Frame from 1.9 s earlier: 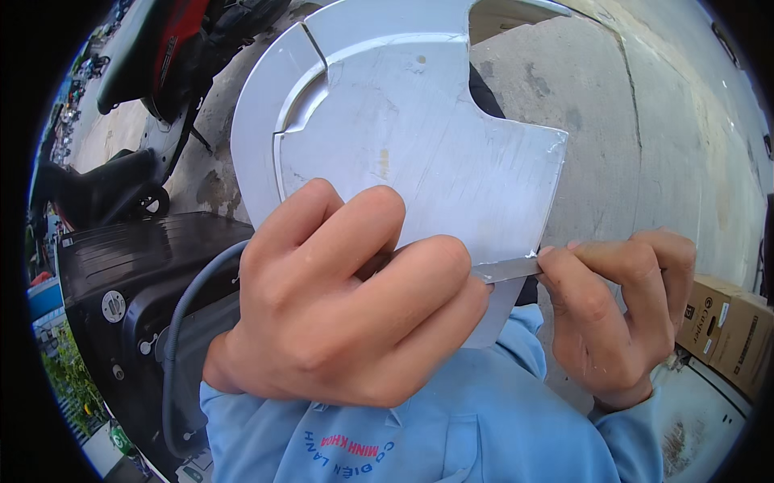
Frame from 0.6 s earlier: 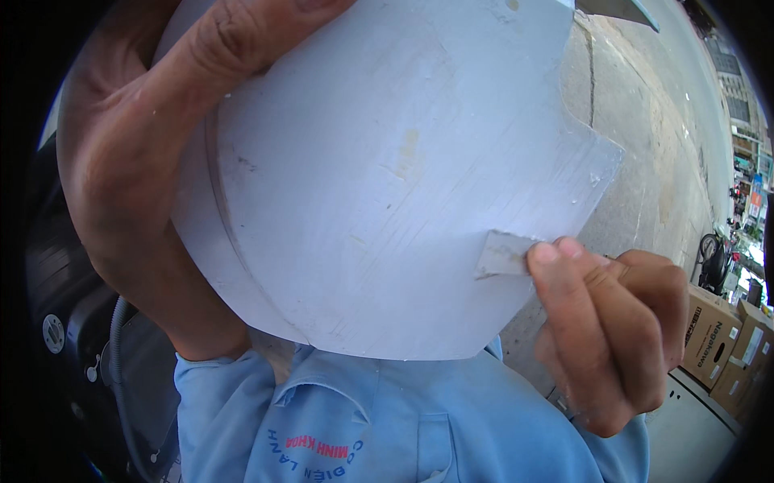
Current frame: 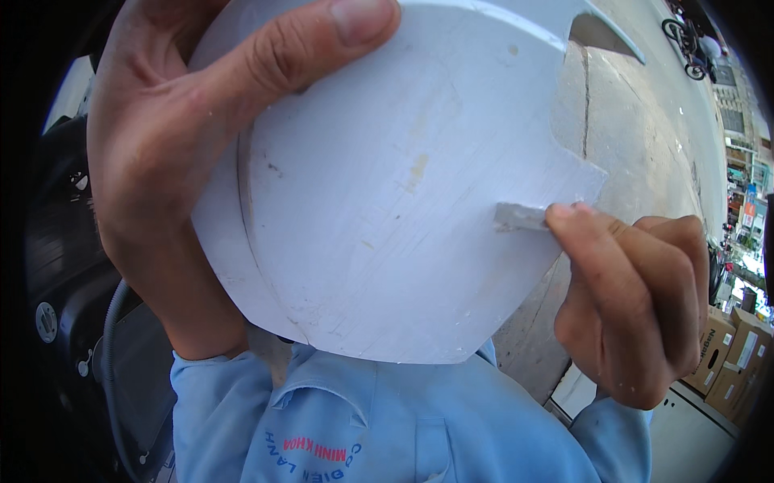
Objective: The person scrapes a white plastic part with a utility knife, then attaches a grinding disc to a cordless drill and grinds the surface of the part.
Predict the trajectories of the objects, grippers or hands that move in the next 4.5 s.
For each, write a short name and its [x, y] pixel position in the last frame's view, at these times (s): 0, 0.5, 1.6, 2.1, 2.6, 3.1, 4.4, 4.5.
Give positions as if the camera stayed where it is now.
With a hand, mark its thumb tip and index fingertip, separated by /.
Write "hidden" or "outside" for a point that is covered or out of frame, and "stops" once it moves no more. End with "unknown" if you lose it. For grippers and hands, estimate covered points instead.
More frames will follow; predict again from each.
white plastic air conditioner cover: [393, 181] [392, 183] [358, 155] [358, 155] [358, 155] [358, 155] [408, 194] [455, 215]
metal utility knife blade: [532, 217] [601, 126] [602, 241] [598, 279] [608, 280] [624, 258] [600, 271] [601, 272]
left hand: [365, 107]/outside [365, 77]/outside [273, 8]/outside [494, 384]/[467, 334] [473, 381]/[455, 350] [512, 374]/[504, 316] [419, 185]/[378, 121] [420, 185]/[381, 124]
right hand: [581, 233]/[567, 219] [627, 160]/[626, 134] [605, 265]/[607, 276] [537, 353]/[533, 357] [666, 323]/[549, 256] [659, 229]/[603, 229] [578, 308]/[619, 173] [584, 320]/[629, 169]

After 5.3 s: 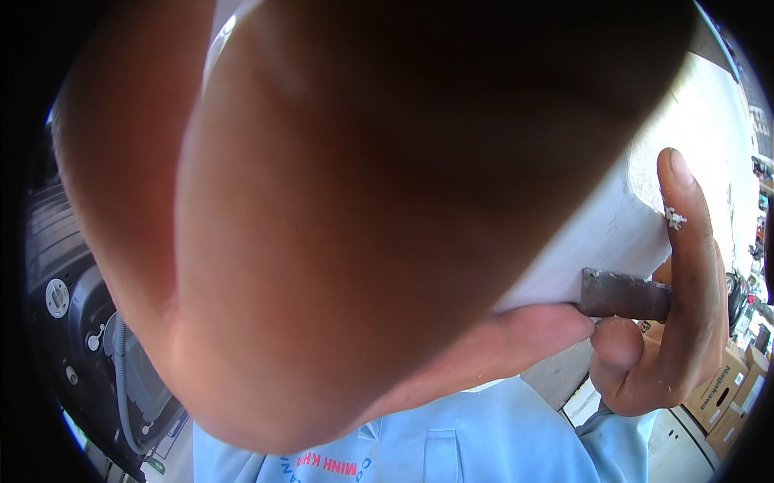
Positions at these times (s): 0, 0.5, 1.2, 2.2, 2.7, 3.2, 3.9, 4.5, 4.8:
white plastic air conditioner cover: [580, 242] [521, 239] [515, 244] [487, 232] [467, 219] [455, 214] [471, 221] [462, 222] [480, 222]
metal utility knife blade: [629, 296] [625, 290] [621, 298] [617, 307] [619, 301] [619, 299] [646, 286] [635, 286] [609, 313]
left hand: [489, 255]/[478, 194] [463, 238]/[443, 175] [460, 230]/[434, 166] [462, 229]/[428, 161] [465, 221]/[430, 154] [463, 219]/[423, 147] [468, 193]/[428, 123] [488, 201]/[439, 128] [481, 198]/[431, 121]
right hand: [626, 364]/[701, 174] [601, 336]/[692, 178] [606, 325]/[693, 187] [595, 330]/[679, 190] [581, 326]/[675, 186] [576, 326]/[670, 184] [643, 302]/[665, 263] [624, 294]/[666, 251] [647, 306]/[667, 286]

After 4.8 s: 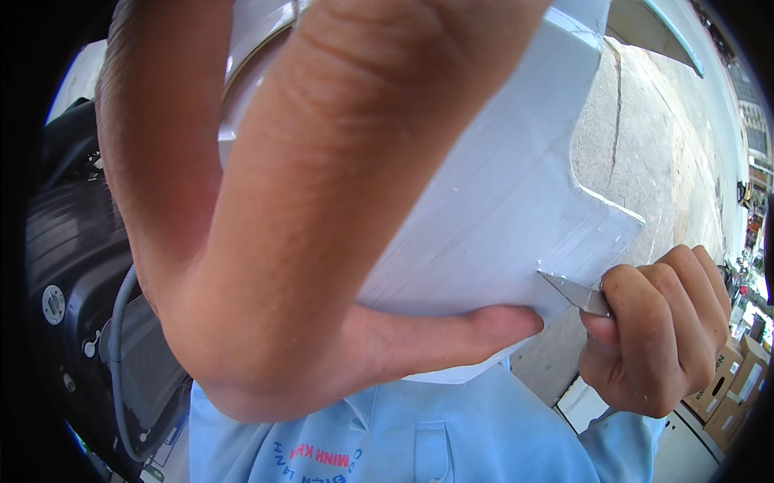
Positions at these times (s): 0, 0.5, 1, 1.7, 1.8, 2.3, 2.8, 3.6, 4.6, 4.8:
white plastic air conditioner cover: [460, 217] [439, 214] [470, 226] [458, 219] [457, 219] [440, 217] [347, 167] [437, 169] [466, 114] [454, 89]
metal utility knife blade: [583, 296] [612, 305] [648, 299] [722, 175] [583, 305] [714, 151] [622, 197] [674, 283] [717, 160] [708, 121]
left hand: [449, 190]/[403, 122] [451, 187]/[405, 112] [465, 187]/[418, 113] [485, 179]/[430, 103] [481, 179]/[426, 103] [501, 161]/[429, 79] unknown
right hand: [618, 286]/[642, 269] [631, 264]/[647, 253] [638, 265]/[659, 251] [656, 216]/[675, 220] [635, 243]/[657, 232] [708, 176]/[685, 185] [619, 206]/[590, 205] [599, 282]/[634, 289] [686, 193]/[679, 204] [692, 158]/[662, 169]

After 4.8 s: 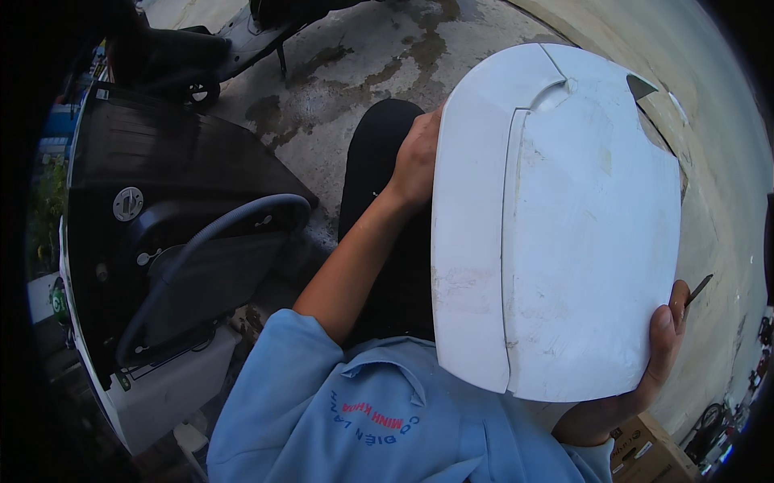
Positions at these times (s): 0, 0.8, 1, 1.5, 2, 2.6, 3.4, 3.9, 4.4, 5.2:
white plastic air conditioner cover: [556, 223] [581, 224] [579, 227] [586, 220] [580, 228] [573, 233] [569, 240] [561, 242] [553, 244] [549, 252]
metal utility knife blade: [695, 292] [621, 113] [588, 119] [613, 267] [605, 265] [590, 309] [629, 131] [622, 120] [611, 150] [585, 323]
left hand: [447, 99]/[488, 131] [477, 99]/[518, 139] [473, 101]/[509, 144] [475, 100]/[506, 146] [470, 100]/[511, 140] [459, 125]/[489, 120] [465, 112]/[503, 158] [454, 120]/[492, 162] [456, 135]/[488, 165] [467, 163]/[475, 138]
right hand: [672, 313]/[656, 314] [644, 136]/[629, 105] [624, 136]/[602, 111] [597, 297]/[589, 264] [597, 297]/[591, 282] [589, 316]/[578, 307] [643, 168]/[638, 153] [644, 168]/[635, 146] [633, 200]/[628, 181] [581, 345]/[580, 335]

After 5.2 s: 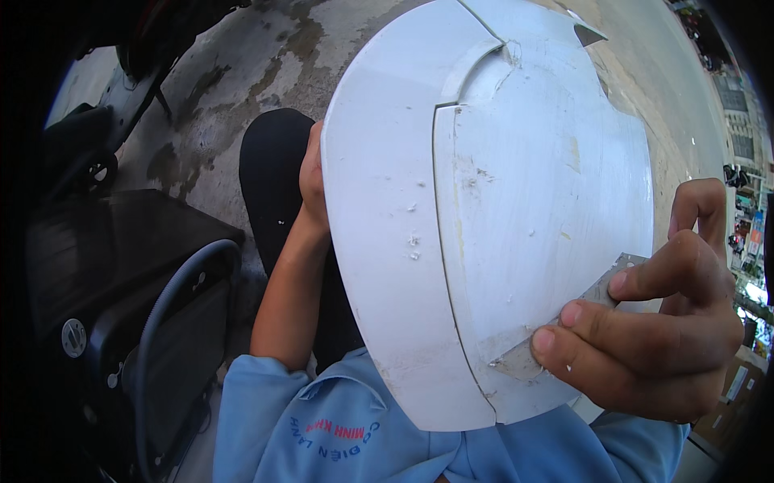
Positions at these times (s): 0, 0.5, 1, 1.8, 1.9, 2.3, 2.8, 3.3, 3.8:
white plastic air conditioner cover: [490, 211] [491, 204] [472, 200] [480, 188] [488, 186] [461, 197] [466, 206] [472, 227] [488, 223]
metal utility knife blade: [564, 316] [558, 302] [647, 203] [629, 200] [607, 224] [538, 171] [560, 326] [570, 245] [716, 137]
left hand: [368, 149]/[369, 117] [380, 165]/[375, 121] [258, 160]/[301, 70] [267, 381]/[363, 88] [199, 180]/outside [296, 95]/[391, 5] [290, 112]/[392, 11] [287, 133]/[392, 18] [257, 117]/[369, 21]
right hand: [565, 340]/[562, 336] [557, 309]/[546, 301] [645, 214]/[656, 188] [630, 221]/[633, 195] [622, 230]/[625, 205] [581, 210]/[575, 197] [574, 327]/[564, 324] [585, 297]/[584, 294] [727, 165]/[724, 115]

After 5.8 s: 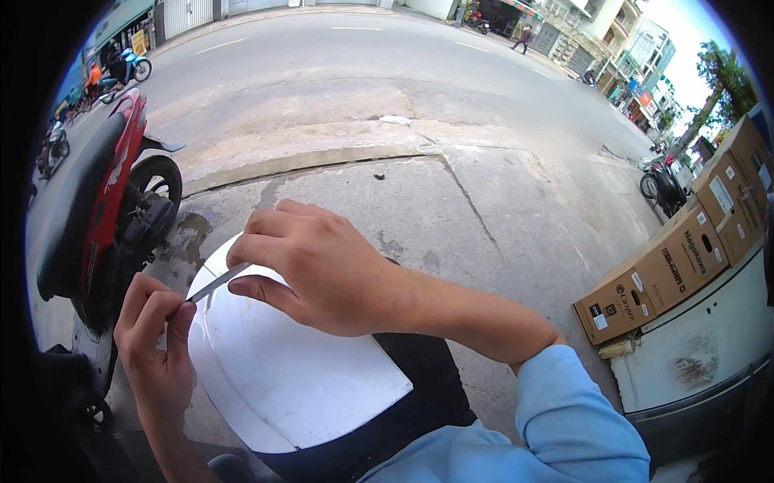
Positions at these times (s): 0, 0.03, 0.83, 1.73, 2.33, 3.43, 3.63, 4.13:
metal utility knife blade: [218, 283] [215, 284] [241, 297] [270, 348] [250, 291] [253, 312] [275, 332] [289, 350]
left hand: [191, 303]/[178, 315] [190, 298]/[177, 311] [233, 334]/[225, 325] [244, 368]/[232, 370] [232, 307]/[220, 309] [234, 323]/[222, 318] [248, 345]/[237, 342] [254, 353]/[248, 346]
right hand: [240, 292]/[246, 272] [241, 286]/[251, 266] [271, 282]/[283, 271] [295, 330]/[299, 317] [270, 280]/[291, 265] [266, 302]/[302, 304] [292, 327]/[326, 324] [302, 341]/[339, 337]

